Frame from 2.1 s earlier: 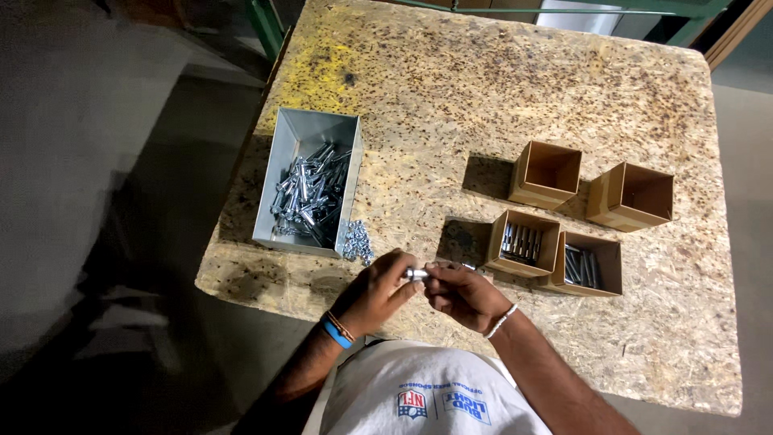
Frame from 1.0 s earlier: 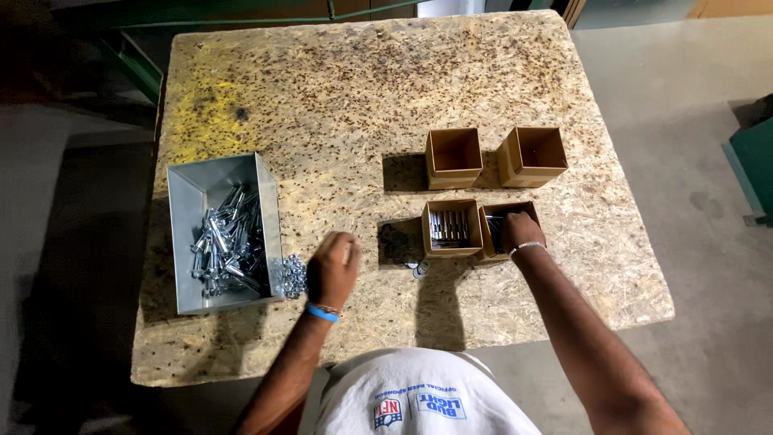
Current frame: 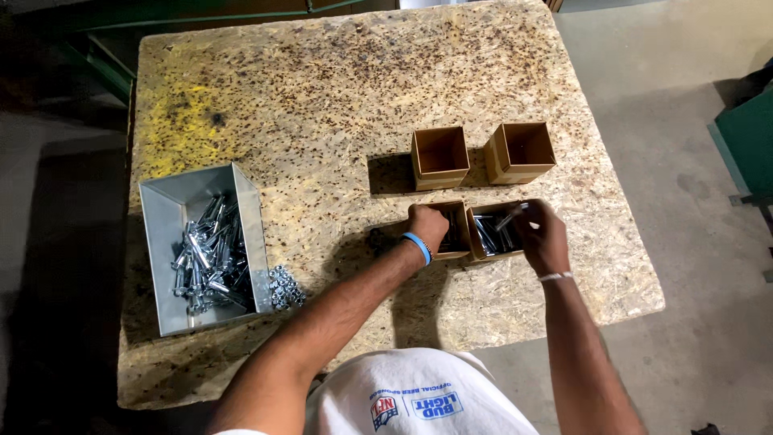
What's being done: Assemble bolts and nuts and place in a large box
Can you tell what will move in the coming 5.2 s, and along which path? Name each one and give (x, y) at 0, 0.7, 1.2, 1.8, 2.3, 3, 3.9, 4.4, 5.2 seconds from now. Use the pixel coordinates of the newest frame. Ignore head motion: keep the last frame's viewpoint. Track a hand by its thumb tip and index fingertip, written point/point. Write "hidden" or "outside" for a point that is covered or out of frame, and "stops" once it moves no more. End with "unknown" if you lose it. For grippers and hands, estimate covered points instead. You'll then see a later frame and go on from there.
silver bolt: (510, 217) (464, 241) (419, 274) (401, 285) (430, 292) (405, 276) (395, 277) (390, 278) (388, 276)
silver metal sleeve: hidden (405, 232) (373, 283) (409, 290) (434, 295) (409, 280) hidden hidden hidden
left hand: (428, 226)/(431, 234) (408, 215)/(407, 209) (384, 284)/(385, 274) (406, 284)/(397, 247) (379, 262)/(376, 252) (388, 278)/(393, 272) (349, 282)/(342, 274) (385, 289)/(378, 274) (382, 291)/(375, 259)
right hand: (513, 214)/(514, 207) (470, 244)/(464, 241) (405, 273)/(409, 273) (403, 285)/(397, 287) (427, 285)/(428, 287) (399, 270)/(400, 276) (399, 274)/(399, 274) (394, 281)/(394, 281) (389, 275)/(388, 273)

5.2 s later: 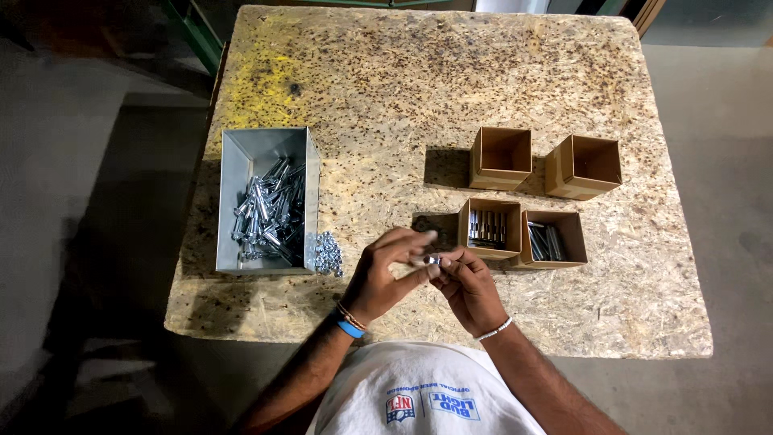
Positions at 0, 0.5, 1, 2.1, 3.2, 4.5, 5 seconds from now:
silver bolt: (440, 261) (438, 261) (433, 261) (372, 240) hidden hidden hidden
silver washer: (435, 260) (433, 261) (427, 261) (351, 242) hidden hidden hidden
silver bolt: hidden hidden hidden hidden hidden (593, 255) (555, 246)
left hand: (439, 270)/(437, 239) (415, 266)/(440, 252) (418, 255)/(431, 253) (345, 233)/(346, 249) (274, 215)/(260, 209) (492, 227)/(487, 221) (486, 210)/(482, 209)
right hand: (441, 260)/(441, 258) (440, 261)/(441, 258) (433, 263)/(436, 261) (401, 261)/(404, 245) (546, 232)/(541, 232) (595, 257)/(587, 246) (561, 252)/(554, 246)

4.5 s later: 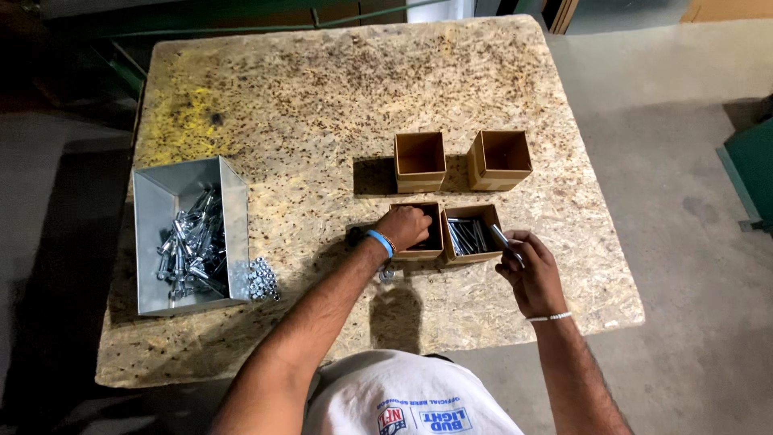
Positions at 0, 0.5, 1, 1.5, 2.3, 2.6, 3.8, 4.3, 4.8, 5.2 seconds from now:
silver bolt: (506, 244) (466, 241) (397, 281) (390, 289) (439, 271) (440, 274) (389, 273) (361, 260) (356, 265) (345, 270)
silver metal sleeve: hidden (397, 232) (352, 283) (333, 302) (442, 276) (443, 278) (394, 276) (369, 266) (364, 270) hidden
silver washer: hidden hidden hidden hidden hidden hidden (372, 264) (356, 255) (349, 261) (339, 270)
left hand: (426, 229)/(421, 224) (397, 215)/(396, 215) (351, 286)/(367, 263) (350, 303)/(349, 290) (357, 263)/(357, 254) (360, 255)/(364, 243) (367, 263)/(370, 258) (301, 287)/(303, 277) (297, 281)/(293, 281) (331, 277)/(323, 263)
right hand: (507, 245)/(500, 236) (472, 246)/(467, 241) (388, 282)/(391, 279) (372, 289)/(379, 287) (434, 265)/(433, 266) (437, 270)/(437, 271) (388, 267)/(386, 269) (362, 255)/(363, 264) (357, 260)/(358, 263) (348, 268)/(346, 268)

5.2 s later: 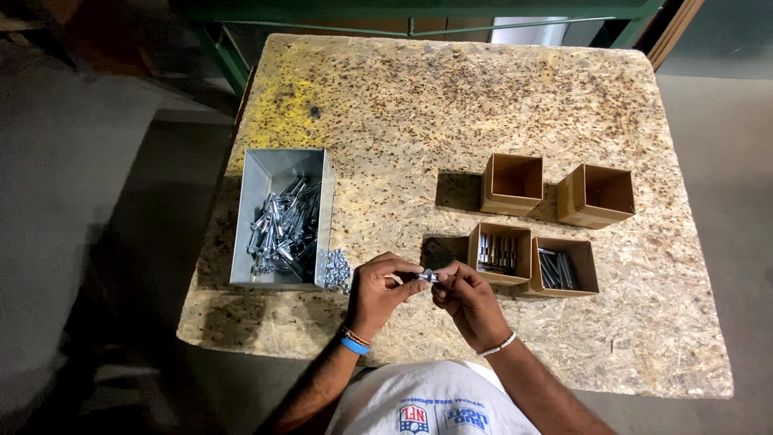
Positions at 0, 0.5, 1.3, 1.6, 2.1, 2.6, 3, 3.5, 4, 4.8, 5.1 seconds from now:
silver bolt: (436, 278) (439, 280) (439, 279) (441, 278) (440, 273) (434, 273) (410, 282) (305, 228) hidden hidden hidden
silver metal sleeve: hidden hidden (440, 279) (440, 278) (441, 273) (434, 273) (410, 282) (305, 228) hidden hidden hidden
left hand: (429, 283)/(421, 268) (426, 280)/(421, 272) (429, 277)/(422, 281) (427, 266)/(420, 288) (412, 274)/(425, 272) (418, 270)/(412, 285) (395, 277)/(395, 291) (296, 238)/(300, 240) (362, 249)/(353, 234) (491, 251)/(483, 249) (492, 247)/(483, 248)
right hand: (440, 277)/(438, 277) (440, 279)/(441, 282) (445, 275)/(447, 280) (445, 275)/(447, 284) (447, 271)/(449, 276) (439, 271)/(440, 277) (409, 277)/(411, 281) (458, 248)/(454, 248) (549, 262)/(550, 257) (547, 258)/(541, 259) (553, 266)/(548, 268)

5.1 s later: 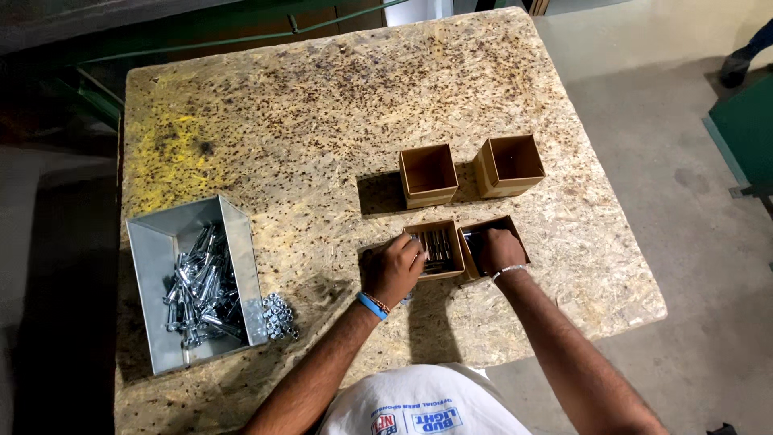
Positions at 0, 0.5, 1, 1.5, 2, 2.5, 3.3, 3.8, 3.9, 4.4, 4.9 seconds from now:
silver bolt: hidden hidden hidden (512, 258) (528, 268) (509, 283) (426, 301) (443, 286) (445, 284) (437, 291) (400, 298)
silver metal sleeve: hidden hidden hidden hidden hidden (442, 241) (401, 305) hidden hidden hidden hidden
silver washer: hidden hidden hidden hidden hidden hidden hidden hidden hidden (369, 283) (387, 300)
left hand: (423, 253)/(416, 256) (414, 256)/(408, 256) (432, 257)/(427, 258) (432, 252)/(433, 255) (432, 245)/(433, 249) (440, 254)/(443, 238) (419, 310)/(413, 295) (365, 280)/(362, 277) (371, 280)/(365, 272) (371, 281)/(371, 278) (384, 302)/(385, 296)
right hand: (489, 245)/(486, 247) (490, 241)/(492, 244) (482, 259)/(491, 253) (526, 271)/(507, 261) (537, 275)/(519, 269) (519, 294)/(508, 286) (435, 285)/(422, 284) (446, 287)/(443, 286) (449, 286)/(445, 286) (442, 294)/(437, 291) (404, 294)/(402, 297)

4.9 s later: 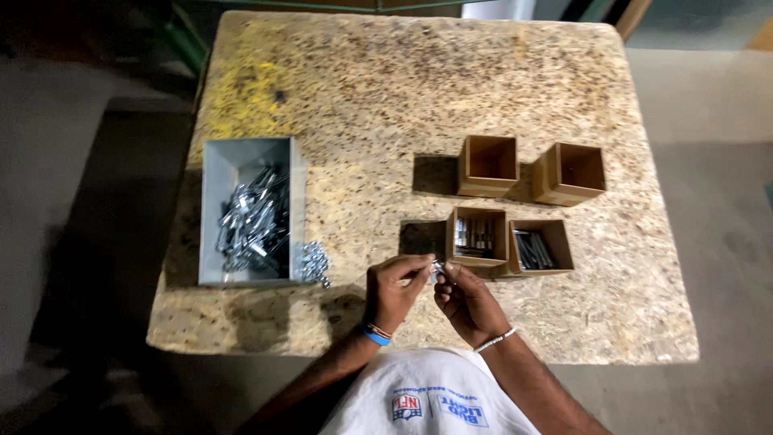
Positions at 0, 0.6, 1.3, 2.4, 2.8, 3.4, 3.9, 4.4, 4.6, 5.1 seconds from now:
silver bolt: (441, 271) (437, 271) (421, 278) (432, 275) (430, 276) (433, 274) (419, 278) (358, 290) (343, 284) (392, 318)
silver metal sleeve: hidden (442, 279) (425, 279) hidden hidden (444, 276) (428, 278) (360, 291) (344, 283) (392, 318)
silver washer: (435, 265) (433, 266) (416, 277) (422, 274) (420, 274) (419, 273) (403, 278) (343, 286) hidden hidden
silver hex nut: hidden hidden (409, 278) (420, 277) (418, 276) (416, 273) (398, 279) (339, 285) hidden hidden
left hand: (431, 266)/(434, 260) (338, 283)/(324, 289) (410, 285)/(410, 271) (416, 278)/(425, 278) (413, 271)/(408, 270) (416, 274)/(410, 273) (396, 282)/(393, 287) (333, 250)/(330, 250) (341, 228)/(342, 243) (370, 321)/(376, 312)
right hand: (446, 268)/(443, 270) (437, 270)/(436, 275) (424, 276)/(423, 275) (427, 274)/(425, 275) (426, 274)/(423, 275) (424, 272)/(423, 273) (410, 275)/(411, 281) (372, 273)/(374, 274) (363, 296)/(359, 292) (427, 278)/(427, 274)

